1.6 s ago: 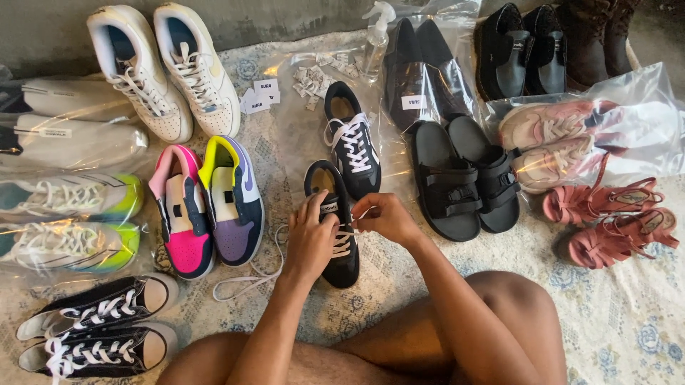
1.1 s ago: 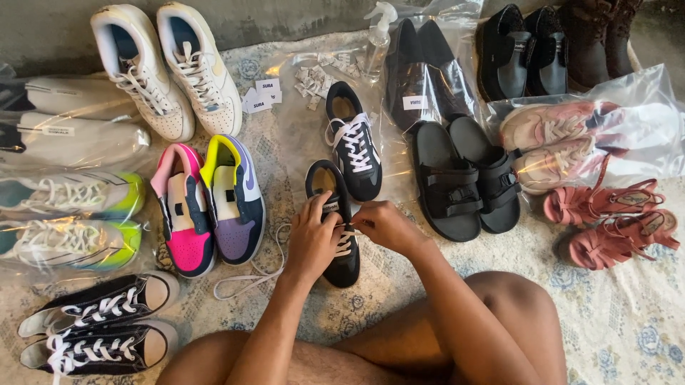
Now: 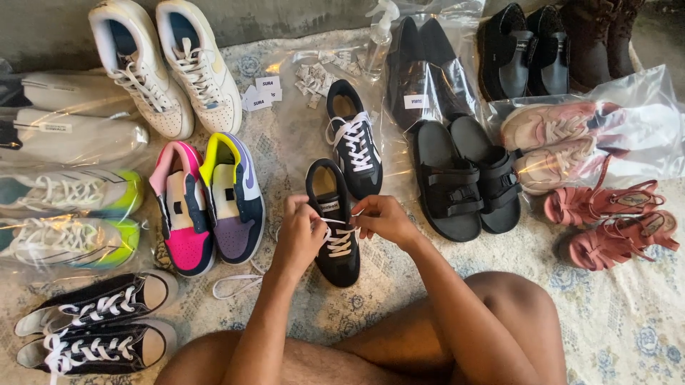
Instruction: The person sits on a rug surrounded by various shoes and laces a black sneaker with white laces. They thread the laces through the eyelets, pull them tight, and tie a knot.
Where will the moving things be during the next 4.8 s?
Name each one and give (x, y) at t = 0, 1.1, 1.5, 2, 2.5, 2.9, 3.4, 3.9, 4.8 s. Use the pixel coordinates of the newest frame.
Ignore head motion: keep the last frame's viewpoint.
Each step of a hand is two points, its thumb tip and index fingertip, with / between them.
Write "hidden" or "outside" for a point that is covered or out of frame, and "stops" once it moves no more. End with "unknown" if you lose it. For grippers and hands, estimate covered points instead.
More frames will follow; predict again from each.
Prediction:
left hand: (319, 221)/(313, 223) (332, 217)/(328, 220) (331, 222)/(322, 223) (325, 234)/(321, 235) (321, 237)/(316, 248) (317, 241)/(313, 253) (316, 239)/(315, 247) (322, 237)/(315, 252) (331, 236)/(311, 227)
right hand: (356, 221)/(352, 213) (360, 220)/(339, 201) (361, 223)/(336, 209) (365, 224)/(338, 210) (352, 222)/(335, 204) (323, 211)/(324, 204) (337, 201)/(334, 202) (348, 195)/(350, 193) (392, 219)/(388, 236)

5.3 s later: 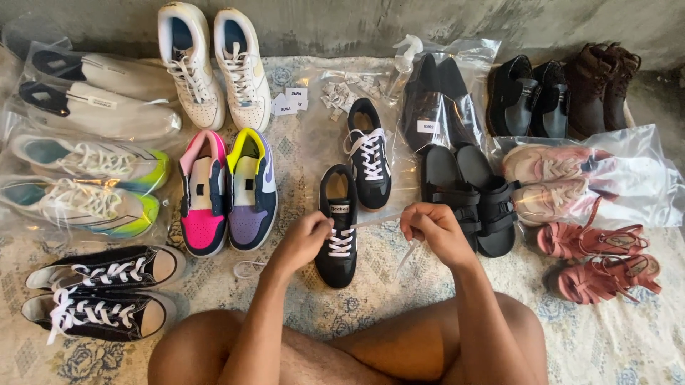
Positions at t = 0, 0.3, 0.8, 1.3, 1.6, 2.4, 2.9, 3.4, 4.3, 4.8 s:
black sneaker with gum sole: (338, 226) (338, 226) (338, 226) (338, 226) (341, 227) (338, 229) (345, 223) (350, 225) (324, 217) (316, 216)
white shoelace: (341, 240) (350, 247) (371, 249) (345, 243) (348, 246) (343, 288) stops
left hand: (329, 226)/(331, 239) (308, 217)/(316, 227) (280, 222)/(279, 241) (301, 239)/(283, 235) (335, 230)/(325, 233) (322, 244)/(308, 255) (342, 207)/(338, 223) (363, 220)/(346, 184) (304, 208)/(289, 164) (299, 201)/(291, 167)
right hand: (408, 217)/(402, 233) (440, 207)/(430, 229) (437, 210)/(438, 239) (367, 236)/(384, 239) (348, 238)/(360, 241) (351, 239)/(373, 220) (334, 227)/(362, 209) (353, 216)/(353, 220) (318, 247)/(345, 212) (317, 258)/(325, 204)

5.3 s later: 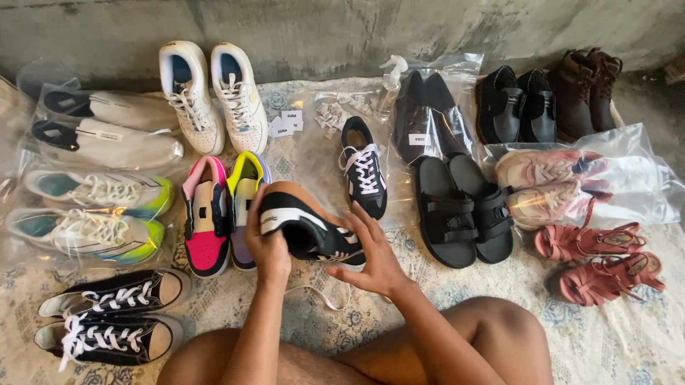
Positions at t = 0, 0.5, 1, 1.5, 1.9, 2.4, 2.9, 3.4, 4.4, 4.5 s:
black sneaker with gum sole: (312, 226) (338, 229) (346, 228) (349, 223) (348, 222) (336, 211) (340, 223) (349, 216) (316, 210) (307, 210)
left hand: (274, 205)/(260, 184) (324, 221)/(336, 192) (335, 226)/(350, 204) (357, 265)/(348, 203) (357, 262)/(347, 202) (346, 236)/(300, 180) (346, 229)/(312, 183) (370, 267)/(340, 196) (323, 215)/(313, 208) (296, 211)/(301, 213)
right hand: (327, 274)/(344, 211) (354, 231)/(343, 214) (365, 224)/(348, 215) (349, 251)/(360, 205) (345, 259)/(352, 208) (336, 271)/(358, 195) (342, 249)/(361, 194) (354, 236)/(366, 208) (321, 275)/(322, 231) (319, 273)/(328, 222)

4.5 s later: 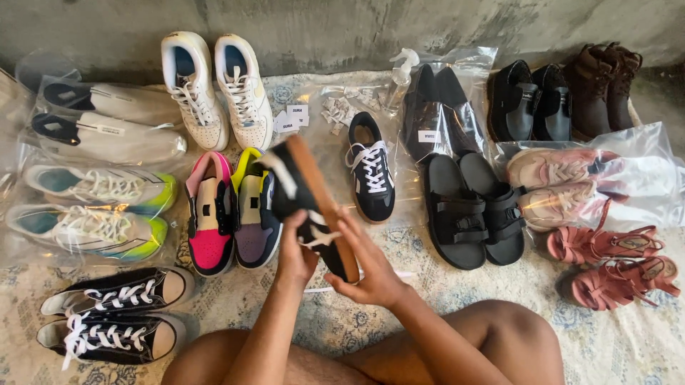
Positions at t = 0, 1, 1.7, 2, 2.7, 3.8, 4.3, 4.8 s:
black sneaker with gum sole: (312, 209) (310, 202) (348, 200) (372, 197) (370, 195) (338, 234) stops
white shoelace: (317, 287) (317, 287) (317, 287) (333, 274) (357, 256) (343, 254) stops
left hand: (300, 209)/(306, 211) (336, 219)/(297, 192) (373, 236)/(321, 194) (372, 237)/(333, 192) (383, 323)/(387, 321) (328, 353)/(330, 323) (332, 230)/(315, 230) (324, 232)/(322, 239)
right hand: (325, 274)/(334, 222) (341, 240)/(348, 227) (347, 249)/(366, 199) (344, 251)/(370, 208) (369, 247)/(381, 210) (352, 230)/(349, 215) (346, 236)/(363, 228) (358, 232)/(355, 235)

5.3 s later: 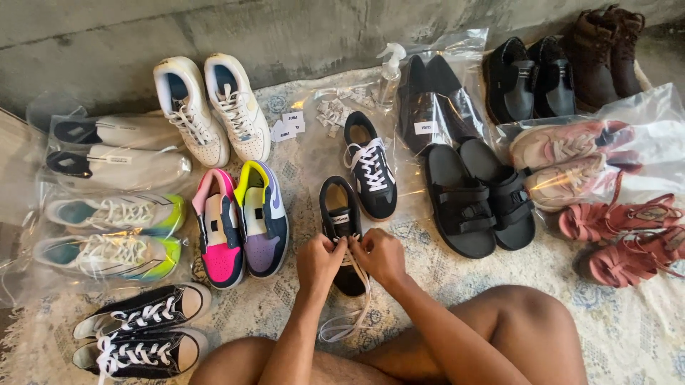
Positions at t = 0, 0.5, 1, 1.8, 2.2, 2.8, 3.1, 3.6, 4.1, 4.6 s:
white shoelace: (350, 256) (348, 244) (347, 239) (341, 245) (339, 256) (332, 273) (327, 270) (325, 266) (334, 262) (336, 258)
left hand: (344, 241)/(330, 255) (341, 244)/(332, 249) (338, 262)/(339, 262) (339, 271)/(347, 275) (310, 243)/(318, 254) (275, 280)/(291, 298) (290, 301)/(299, 325) (432, 376)/outside outside outside
right hand: (352, 241)/(367, 248) (350, 254)/(358, 252) (377, 253)/(370, 256) (368, 267)/(363, 275) (374, 226)/(373, 237) (404, 245)/(399, 273) (431, 252)/(392, 260) (316, 232)/(311, 249) (343, 272)/(329, 264) (339, 283)/(327, 276)

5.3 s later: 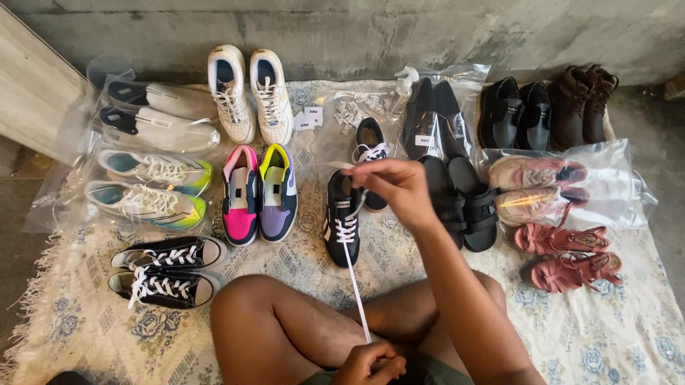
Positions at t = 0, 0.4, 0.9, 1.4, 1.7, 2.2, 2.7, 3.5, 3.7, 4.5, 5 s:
left hand: (399, 363)/(392, 369) (370, 275)/(378, 279) (339, 237)/(342, 230) (313, 232)/(308, 208) (310, 227)/(300, 197) (277, 201)/(254, 170) (302, 190)/(286, 152) (332, 253)/(324, 221) (324, 259)/(315, 227) (428, 274)/(432, 248) (396, 283)/(395, 280)
right hand: (361, 180)/(358, 171) (334, 185)/(328, 176) (340, 188)/(334, 178) (345, 180)/(339, 172) (345, 184)/(339, 176) (356, 179)/(351, 170) (364, 176)/(364, 164) (381, 178)/(381, 168) (371, 177)/(371, 167) (358, 173)/(353, 141) (348, 168)/(349, 145)

